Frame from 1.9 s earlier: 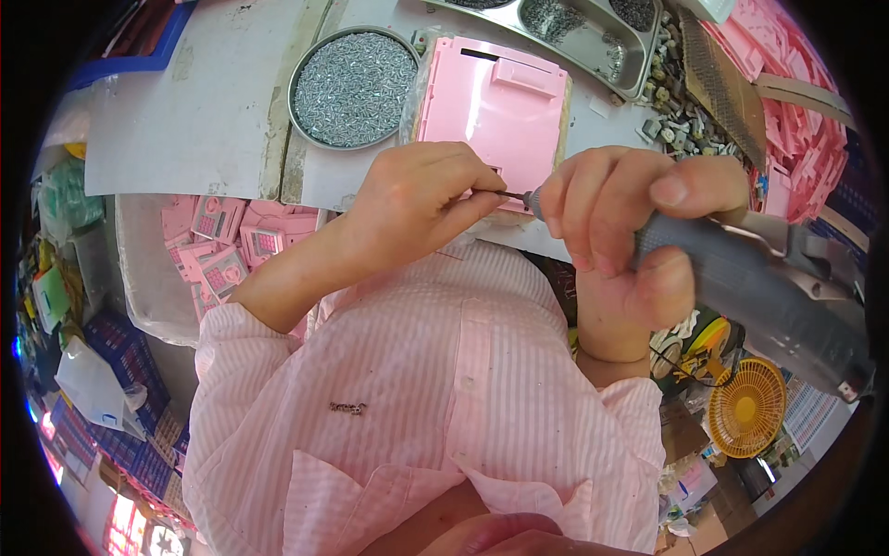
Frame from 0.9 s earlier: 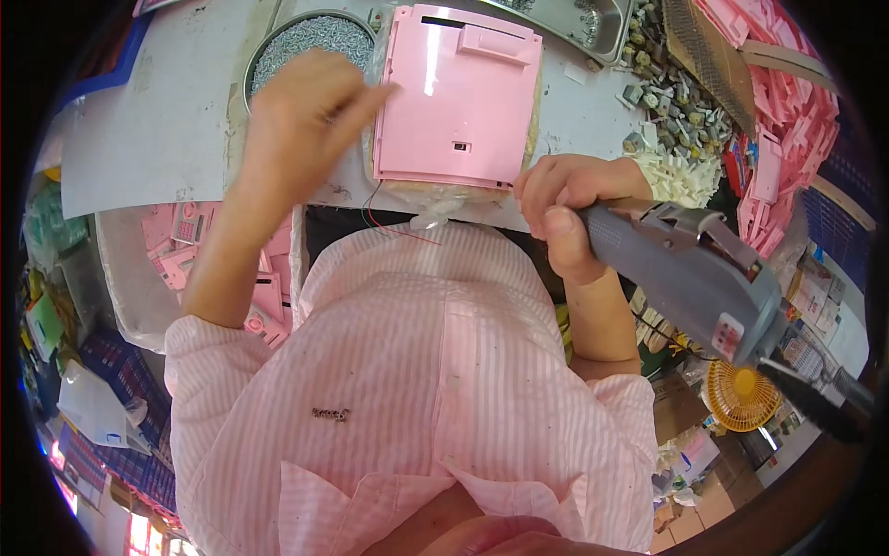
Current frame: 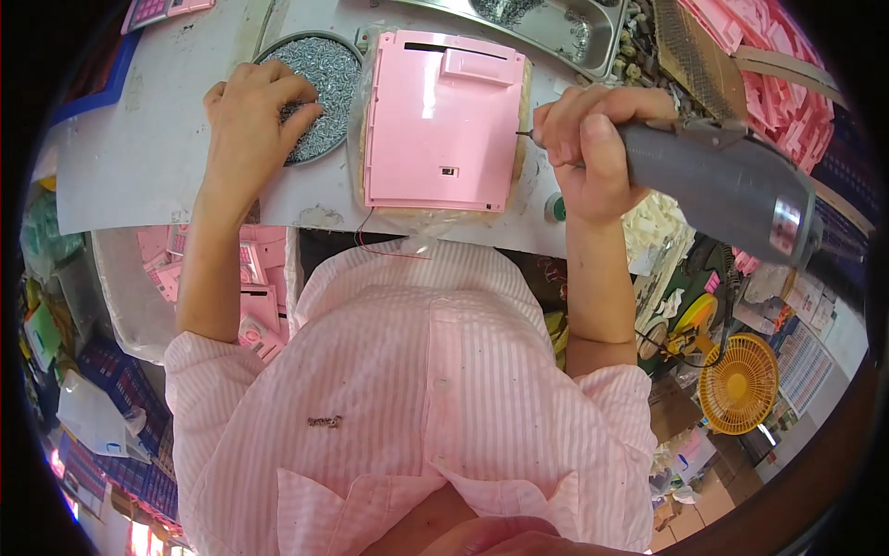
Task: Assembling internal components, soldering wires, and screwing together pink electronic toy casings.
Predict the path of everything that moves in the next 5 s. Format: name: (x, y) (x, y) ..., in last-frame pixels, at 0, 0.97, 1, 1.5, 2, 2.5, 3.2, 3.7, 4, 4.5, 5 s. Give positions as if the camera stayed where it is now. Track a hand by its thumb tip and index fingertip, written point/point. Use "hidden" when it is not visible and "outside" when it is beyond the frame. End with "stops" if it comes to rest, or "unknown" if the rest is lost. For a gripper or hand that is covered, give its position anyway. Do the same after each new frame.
gray electric screwdriver: (702, 178) (770, 267) (771, 267) (773, 174) (700, 54) (727, 83) (714, 64) outside outside outside outside
left hand: (308, 102)/(305, 94) (468, 185)/(474, 169) (468, 184)/(475, 170) (329, 82)/(318, 67) (295, 77)/(290, 73) (378, 118)/(378, 107) (385, 127)/(383, 120) (337, 90)/(319, 90) (368, 86)/(361, 77) (366, 92)/(354, 75) (337, 95)/(320, 99)
right hand: (586, 118)/(602, 102) (737, 295)/(752, 198) (738, 295)/(750, 198) (699, 98)/(701, 42) (580, 8)/outside (660, 33)/outside (589, 12)/outside outside outside (357, 8)/outside (335, 51)/(342, 33)

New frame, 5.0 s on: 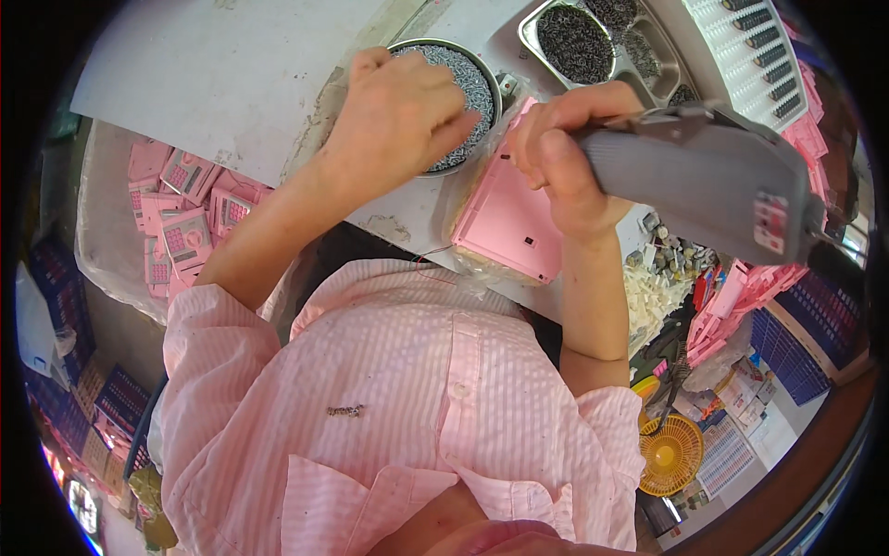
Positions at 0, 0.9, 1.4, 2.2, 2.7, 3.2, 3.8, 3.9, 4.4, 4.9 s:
gray electric screwdriver: (683, 174) (628, 339) (756, 378) (820, 159) stops
closed pink toy casing: (514, 202) (514, 202) (545, 194) hidden hidden hidden hidden hidden hidden hidden
open pink toy casing with circuit board: outside outside outside outside (551, 223) (538, 192) stops
left hand: (458, 124)/(443, 119) (399, 153)/(449, 99) (597, 183)/(618, 160) outside (464, 212)/(503, 206) (447, 230)/(480, 198) (501, 286)/(525, 276) (491, 286)/(517, 278) (433, 238)/(427, 235) (444, 233)/(452, 220)
right hand: (548, 127)/(559, 114) (498, 290)/(523, 261) (696, 408)/(720, 344) (700, 271)/(734, 247) (609, 228)/(578, 208) (568, 216)/(578, 218) (525, 308)/(537, 287) (508, 291)/(527, 254) (458, 252)/(469, 231) (500, 258)/(515, 244)

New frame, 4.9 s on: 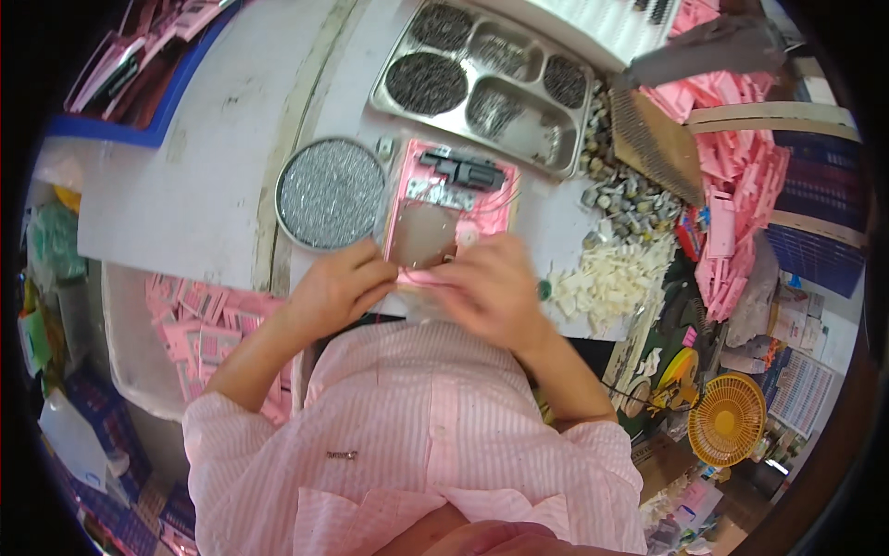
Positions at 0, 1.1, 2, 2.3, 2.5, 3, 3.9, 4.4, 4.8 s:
small white plastic latch: hidden hidden hidden hidden hidden (619, 230) (501, 293) (567, 266) (491, 244)
left hand: (389, 287)/(389, 274) (389, 289)/(394, 277) (386, 286)/(393, 274) (379, 286)/(388, 274) (383, 284)/(391, 273) (537, 130)/(531, 126) (451, 268)/(453, 256) (464, 246)/(461, 238) (445, 275)/(455, 264)
right hand: (442, 291)/(442, 275) (732, 74)/(731, 68) (465, 277)/(477, 268) (600, 236)/(608, 231) (606, 235)/(615, 237) (612, 240)/(625, 246) (495, 308)/(501, 281) (568, 282)/(560, 243) (505, 261)/(511, 239)

